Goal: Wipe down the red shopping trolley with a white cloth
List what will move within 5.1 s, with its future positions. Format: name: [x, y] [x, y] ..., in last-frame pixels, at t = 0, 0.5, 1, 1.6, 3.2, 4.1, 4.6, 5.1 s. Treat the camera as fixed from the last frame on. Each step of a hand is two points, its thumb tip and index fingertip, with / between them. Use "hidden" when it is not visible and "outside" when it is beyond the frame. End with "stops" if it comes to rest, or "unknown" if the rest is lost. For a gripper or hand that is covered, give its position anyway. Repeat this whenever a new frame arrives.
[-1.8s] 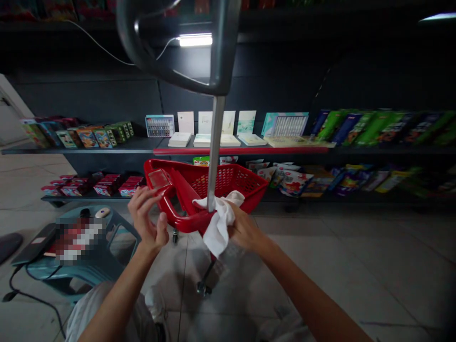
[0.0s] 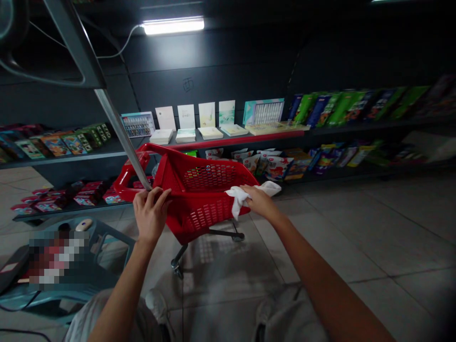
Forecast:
white cloth: [248, 196] [199, 197] [182, 211] [216, 202] hidden [232, 187] stops
left hand: [169, 201]/[169, 189] [170, 197]/[171, 188] [160, 200]/[170, 188] [168, 195]/[169, 181] [176, 199]/[175, 182] unknown
right hand: [245, 197]/[235, 188] [209, 203]/[198, 190] [173, 216]/[167, 214] [217, 206]/[211, 204] unknown

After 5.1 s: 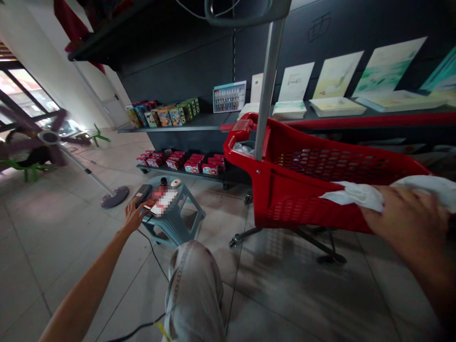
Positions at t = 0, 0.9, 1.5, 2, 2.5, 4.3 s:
white cloth: [385, 194] [391, 194] [393, 195] [391, 196] [397, 199] hidden
left hand: [146, 210]/[147, 203] [146, 209]/[148, 202] [146, 208]/[146, 200] outside/[174, 315] [345, 242]/[358, 215] [301, 198]/[315, 175]
right hand: [363, 197]/[373, 190] [364, 196]/[373, 189] [371, 200]/[375, 193] [377, 202]/[373, 195] [390, 212]/[378, 189] unknown

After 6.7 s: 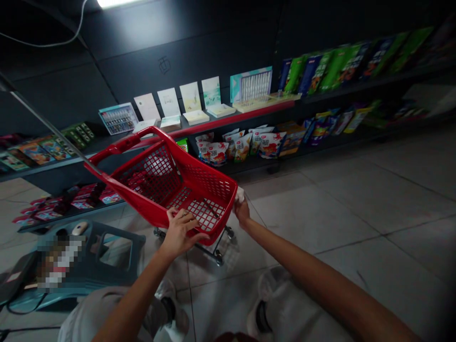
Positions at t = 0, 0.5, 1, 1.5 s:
white cloth: hidden [230, 214] [237, 195] [243, 175]
left hand: [206, 231]/[199, 230] [209, 223]/[196, 227] [225, 219]/[216, 221] [230, 236]/[221, 234]

